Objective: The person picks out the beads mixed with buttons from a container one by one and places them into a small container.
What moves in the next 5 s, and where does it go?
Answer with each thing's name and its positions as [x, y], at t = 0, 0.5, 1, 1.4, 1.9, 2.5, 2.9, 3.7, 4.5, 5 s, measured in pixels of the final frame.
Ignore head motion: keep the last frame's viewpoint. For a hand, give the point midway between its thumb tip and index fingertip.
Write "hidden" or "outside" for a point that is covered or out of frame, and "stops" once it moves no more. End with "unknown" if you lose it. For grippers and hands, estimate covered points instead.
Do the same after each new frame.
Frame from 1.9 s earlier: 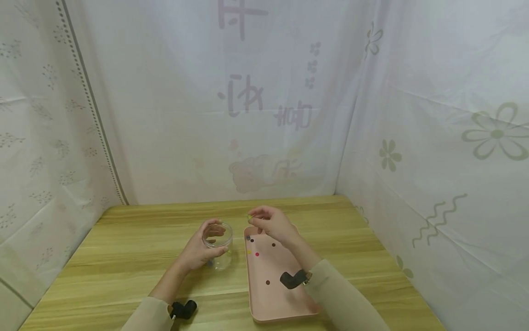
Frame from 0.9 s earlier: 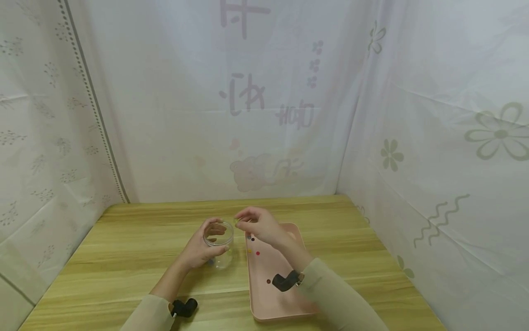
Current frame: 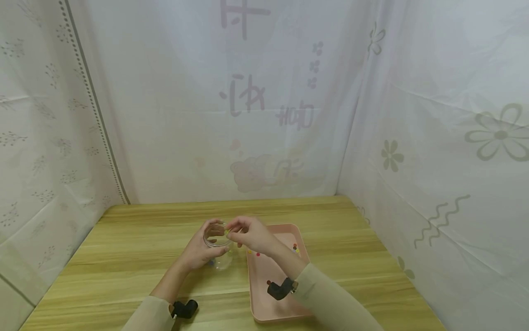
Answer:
right hand: [235, 234] [235, 235] [238, 235] [246, 229] [263, 224] [270, 225] [267, 226] [262, 240] [259, 243] [257, 244]

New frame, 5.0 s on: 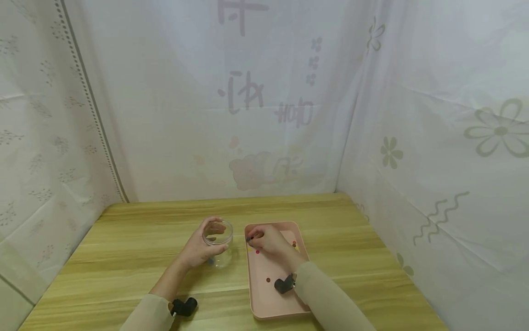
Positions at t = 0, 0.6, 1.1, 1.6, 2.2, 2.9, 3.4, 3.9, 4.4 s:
teal bead: [248, 239] [248, 239] [249, 231] [251, 224] [252, 216] [245, 209] [233, 214] [224, 222] [224, 229]
right hand: [256, 242] [257, 241] [258, 234] [259, 224] [260, 218] [252, 212] [241, 217] [233, 224] [231, 232]

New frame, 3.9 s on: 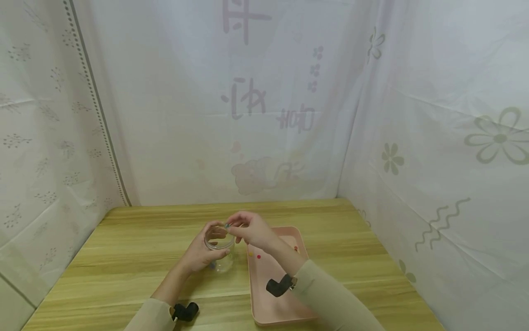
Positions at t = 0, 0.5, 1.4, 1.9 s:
teal bead: [226, 225] [226, 233] [224, 236] hidden
right hand: [235, 228] [233, 235] stops

